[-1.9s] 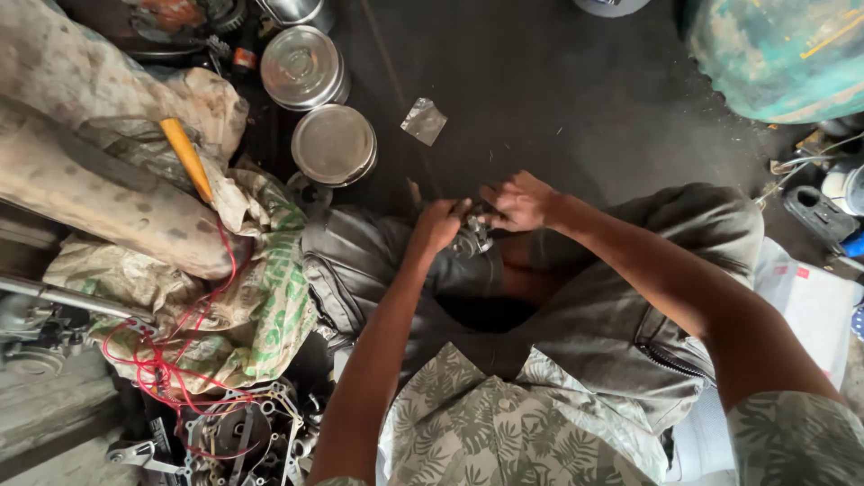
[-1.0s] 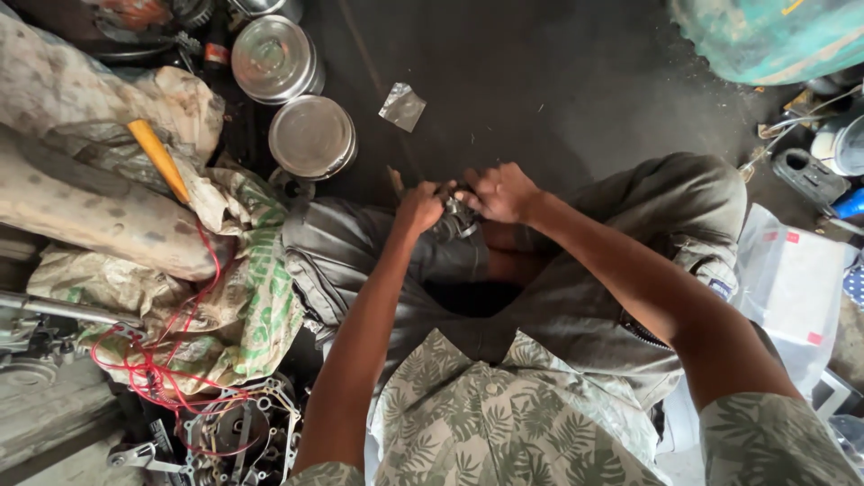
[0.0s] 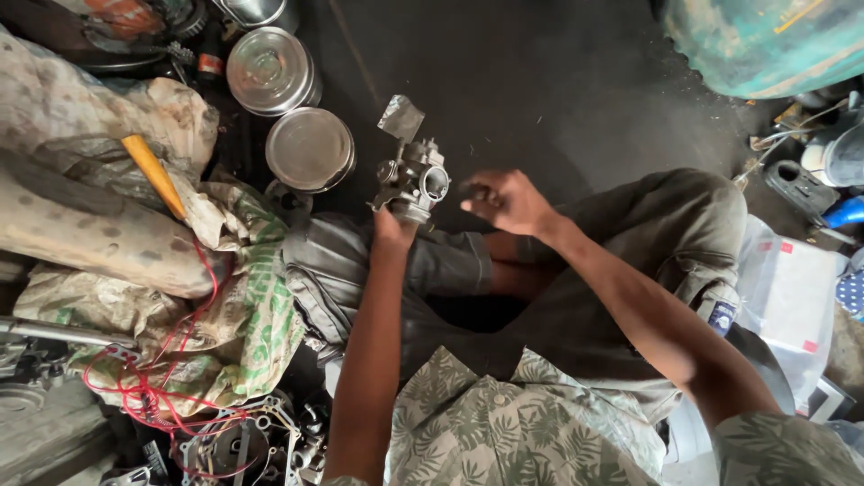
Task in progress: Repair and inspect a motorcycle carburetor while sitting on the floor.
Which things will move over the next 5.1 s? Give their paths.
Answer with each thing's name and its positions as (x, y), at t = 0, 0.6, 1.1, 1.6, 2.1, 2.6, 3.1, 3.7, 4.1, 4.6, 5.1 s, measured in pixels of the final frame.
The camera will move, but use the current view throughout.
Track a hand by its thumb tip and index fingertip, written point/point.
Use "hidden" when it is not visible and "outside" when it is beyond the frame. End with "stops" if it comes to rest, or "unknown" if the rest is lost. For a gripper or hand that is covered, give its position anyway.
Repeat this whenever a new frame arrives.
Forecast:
silver metal motorcycle carburetor: (413, 182) (411, 183) (421, 179) (420, 182) (417, 178) (418, 178) (410, 183) (394, 178) stops
left hand: (390, 183)/(402, 169) (373, 173)/(398, 165) (383, 169)/(409, 171) (377, 169)/(406, 169) (376, 172)/(403, 165) (377, 169)/(406, 162) (366, 174)/(395, 165) (350, 183)/(371, 166) (354, 180)/(380, 165) (354, 180)/(387, 168) (349, 181)/(377, 167)
right hand: (467, 204)/(465, 190) (426, 228)/(426, 184) (437, 220)/(427, 187) (434, 223)/(427, 200) (435, 227)/(436, 191) (433, 217)/(428, 182) (429, 233)/(424, 196) (460, 181)/(462, 178) (430, 229)/(417, 216) (431, 234)/(411, 196) (435, 237)/(409, 218)

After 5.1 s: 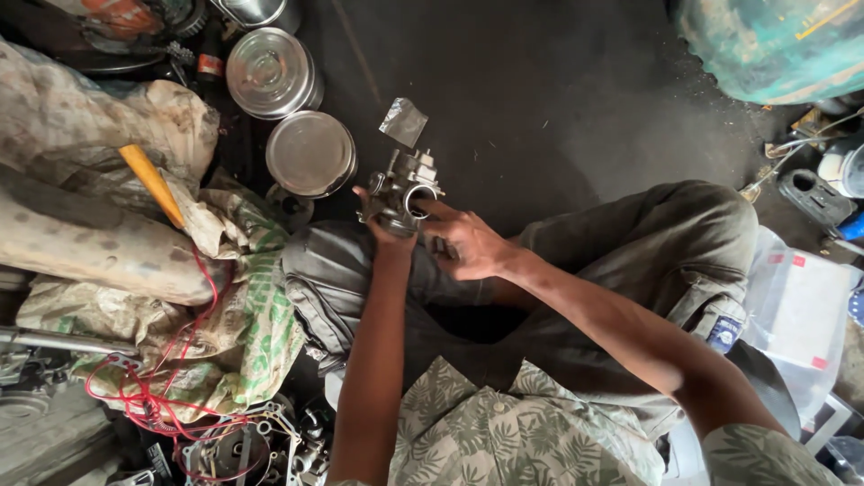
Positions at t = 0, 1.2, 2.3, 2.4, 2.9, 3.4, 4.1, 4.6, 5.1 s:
silver metal motorcycle carburetor: (404, 192) (426, 194) (424, 179) (431, 183) (426, 181) (458, 183) (471, 184) stops
left hand: (355, 191)/(384, 178) (382, 183)/(412, 181) (390, 179)/(409, 164) (401, 185)/(409, 165) (396, 183)/(408, 167) (460, 193)/(447, 176) (451, 193)/(449, 183) (462, 210)/(461, 193) (468, 217)/(465, 197)
right hand: (443, 256)/(416, 236) (448, 211)/(431, 209) (458, 181)/(443, 159) (457, 184)/(452, 161) (440, 200)/(449, 151) (475, 160)/(459, 166) (465, 177)/(471, 154) (475, 175)/(478, 162) (469, 192)/(478, 158)

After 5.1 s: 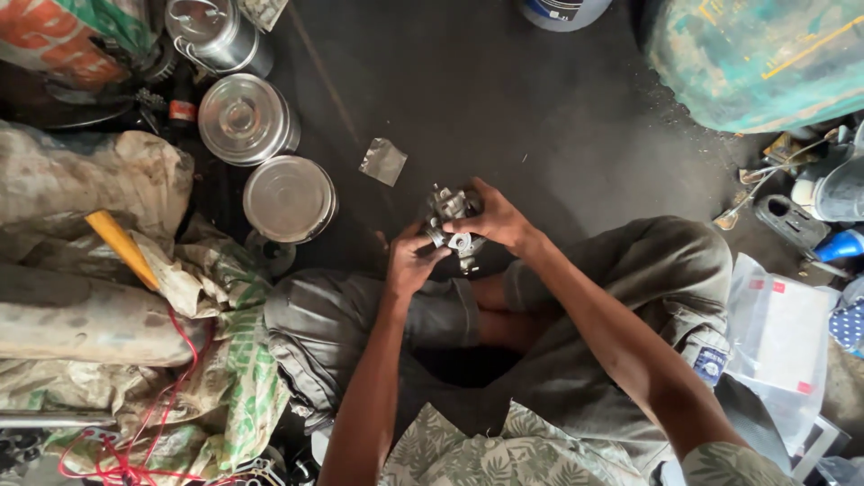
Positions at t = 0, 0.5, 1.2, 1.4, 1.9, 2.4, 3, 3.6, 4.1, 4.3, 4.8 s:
silver metal motorcycle carburetor: (454, 223) (439, 209) (438, 203) (439, 203) (446, 208) (444, 211) (450, 208) (448, 212) (440, 216) (437, 224) (432, 220)
left hand: (448, 251)/(444, 231) (428, 227)/(429, 214) (430, 221)/(430, 214) (429, 220)/(430, 214) (431, 224)/(429, 218) (430, 229)/(421, 217) (393, 222)/(401, 215) (412, 223)/(407, 221) (417, 236)/(423, 209) (418, 236)/(427, 220) (411, 230)/(425, 218)
right hand: (446, 230)/(455, 193) (446, 239)/(447, 191) (446, 225)/(445, 181) (444, 225)/(443, 183) (454, 214)/(445, 187) (455, 219)/(449, 191) (461, 215)/(459, 188) (459, 218)/(455, 188) (448, 225)/(440, 179) (445, 234)/(431, 189) (439, 231)/(432, 188)

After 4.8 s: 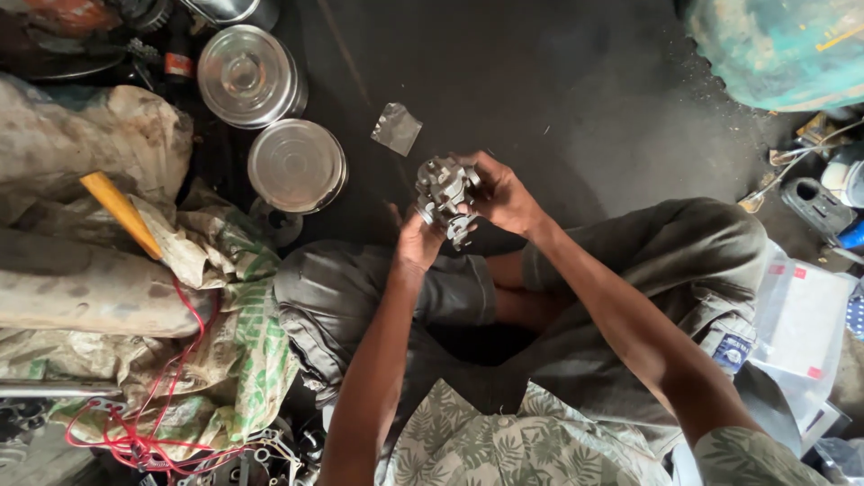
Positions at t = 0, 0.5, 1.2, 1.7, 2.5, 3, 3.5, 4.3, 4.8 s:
silver metal motorcycle carburetor: (445, 197) (424, 186) (429, 186) (428, 186) (427, 192) (430, 187) (435, 189) stops
left hand: (422, 206)/(436, 194) (406, 200)/(417, 185) (417, 200)/(417, 182) (410, 200)/(418, 183) (409, 203)/(416, 188) (416, 204)/(416, 189) (419, 202)/(419, 182) stops
right hand: (454, 210)/(449, 164) (443, 227)/(445, 191) (440, 225)/(456, 205) (435, 219)/(455, 216) (432, 236)/(445, 213) (434, 228)/(466, 207) (441, 211)/(461, 218) stops

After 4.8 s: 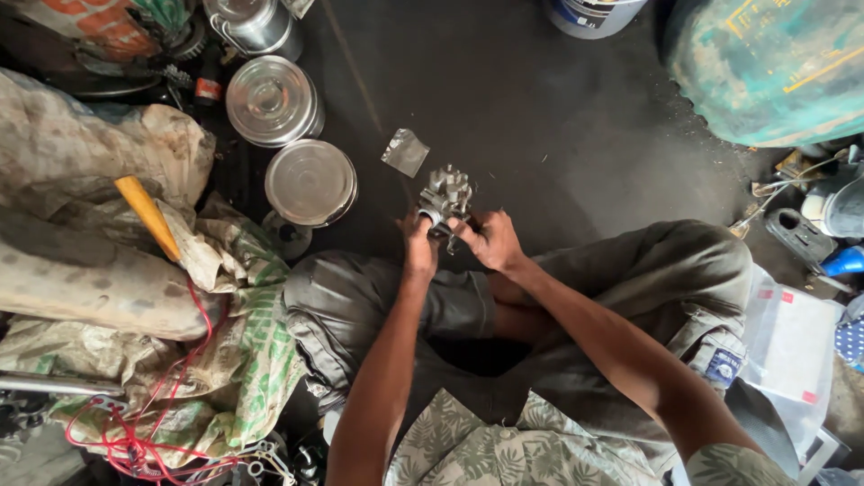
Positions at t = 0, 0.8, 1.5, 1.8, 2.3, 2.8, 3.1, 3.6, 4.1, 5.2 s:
left hand: (426, 216)/(422, 198) (417, 213)/(432, 204) (412, 213)/(440, 205) (412, 211)/(443, 205) (417, 213)/(443, 205) (406, 212)/(438, 204) (405, 212)/(439, 209) (417, 212)/(445, 200) (425, 214)/(420, 202) (417, 220)/(422, 207)
right hand: (451, 222)/(471, 230) (463, 209)/(464, 217) (460, 214)/(461, 198) (459, 215)/(459, 202) (462, 207)/(463, 198) (460, 209)/(466, 184) (457, 217)/(462, 178) (477, 194)/(473, 177) (451, 225)/(473, 206) (443, 220)/(465, 199)

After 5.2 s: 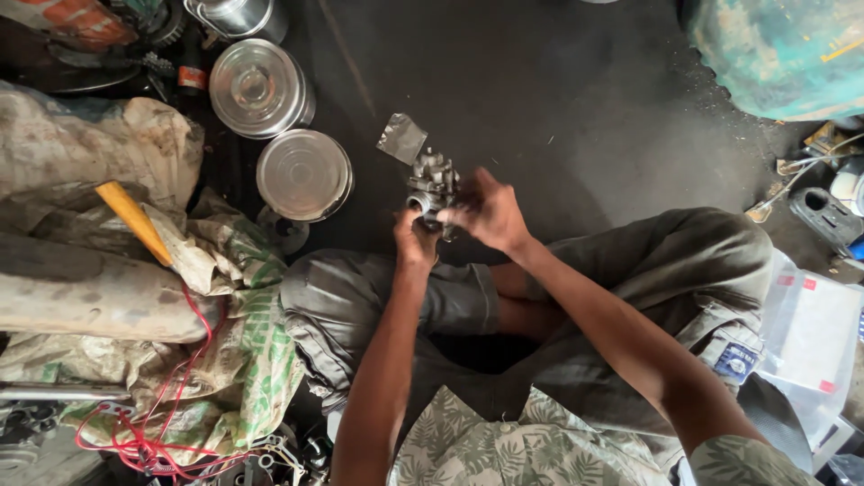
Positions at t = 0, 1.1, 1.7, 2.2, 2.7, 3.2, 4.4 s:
silver metal motorcycle carburetor: (432, 190) (440, 202) (452, 205) (466, 213) (483, 223) (481, 214) (467, 214)
left hand: (413, 210)/(419, 196) (421, 202)/(418, 178) (445, 220)/(435, 195) (456, 224)/(448, 213) (471, 240)/(453, 181) (468, 233)/(452, 178) (449, 217)/(442, 176)
right hand: (440, 213)/(462, 190) (481, 211)/(481, 187) (465, 233)/(474, 181) (496, 226)/(495, 201) (498, 225)/(495, 204) (494, 218)/(495, 196) (489, 217)/(488, 187)

